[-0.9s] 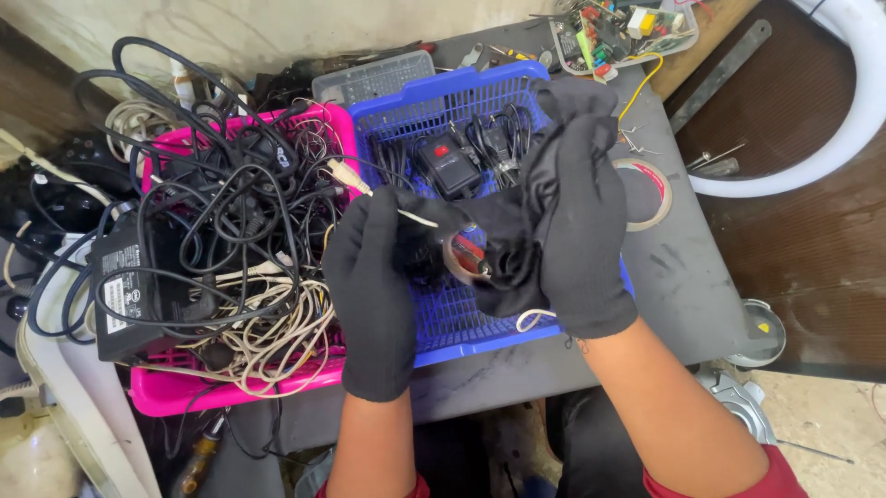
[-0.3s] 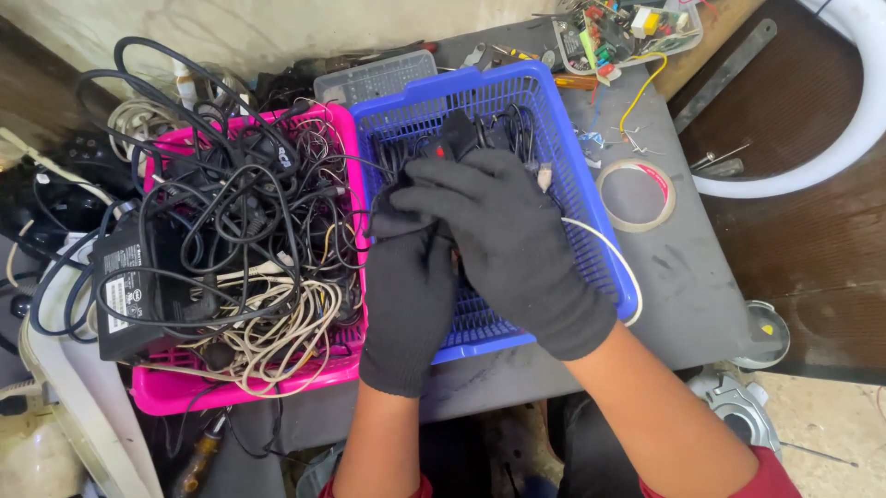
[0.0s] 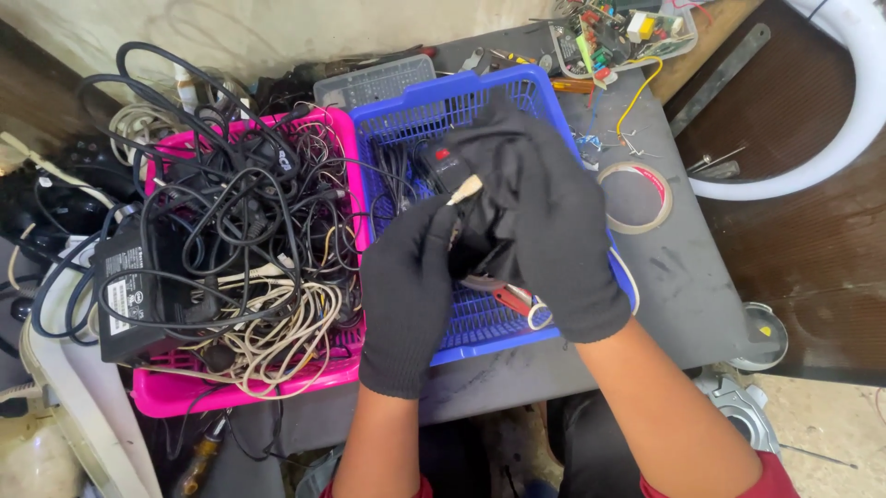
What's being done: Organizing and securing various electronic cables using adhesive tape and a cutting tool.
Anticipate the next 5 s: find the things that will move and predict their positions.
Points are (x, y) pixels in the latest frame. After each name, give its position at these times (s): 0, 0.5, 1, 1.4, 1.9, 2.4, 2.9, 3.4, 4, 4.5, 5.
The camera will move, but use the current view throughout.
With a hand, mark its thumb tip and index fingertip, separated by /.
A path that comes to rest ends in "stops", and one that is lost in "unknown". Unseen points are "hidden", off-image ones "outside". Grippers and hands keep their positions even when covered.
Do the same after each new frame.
white USB cable: (460, 196) (605, 244) (597, 246) (488, 197) (605, 210) (593, 193) (585, 198) (411, 221) (433, 219) (401, 227) (415, 222)
black cloth: (496, 187) (461, 206) (446, 196) (507, 200) (465, 171) (407, 196) (431, 194) (441, 221) (518, 165) (434, 248) (434, 231)
left hand: (442, 214)/(454, 195) (446, 216)/(460, 211) (447, 214)/(451, 214) (463, 211)/(471, 215) (463, 226)/(471, 223) (455, 215)/(457, 214) (417, 202)/(424, 207) (353, 210)/(368, 221) (396, 196)/(397, 192) (377, 208)/(363, 207) (392, 196)/(386, 185)
right hand: (537, 161)/(519, 114) (464, 185)/(442, 170) (430, 191)/(443, 152) (511, 143)/(521, 137) (476, 169)/(492, 113) (443, 205)/(435, 163) (442, 210)/(434, 178) (455, 194)/(456, 187) (452, 208)/(474, 158) (433, 256)/(415, 232) (435, 263)/(450, 253)

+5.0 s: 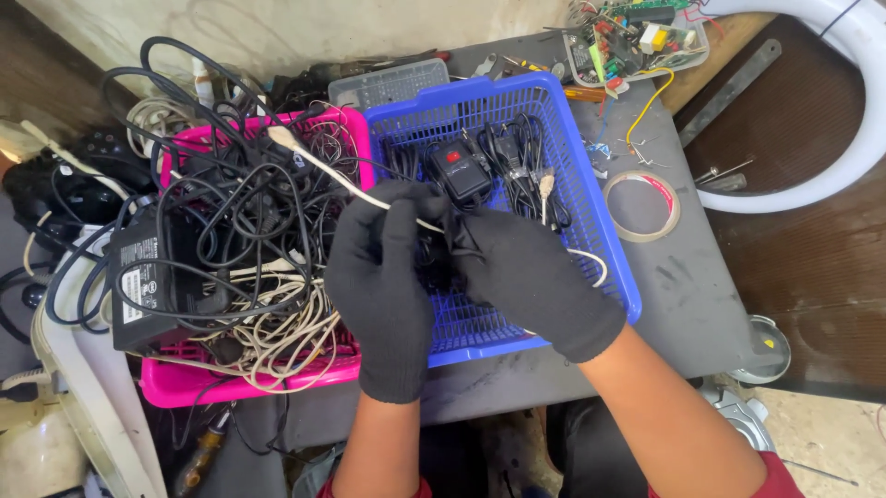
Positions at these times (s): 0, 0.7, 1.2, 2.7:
white USB cable: (426, 225) (484, 195) (458, 139) (445, 172)
black cloth: (443, 235) (517, 170) (474, 178) (476, 185)
left hand: (407, 198)/(402, 188) (475, 248)/(487, 198) (469, 243)/(479, 216) (462, 224)/(463, 231)
right hand: (443, 266)/(458, 257) (449, 226)/(457, 216) (467, 196)/(467, 178) (462, 199)/(454, 161)

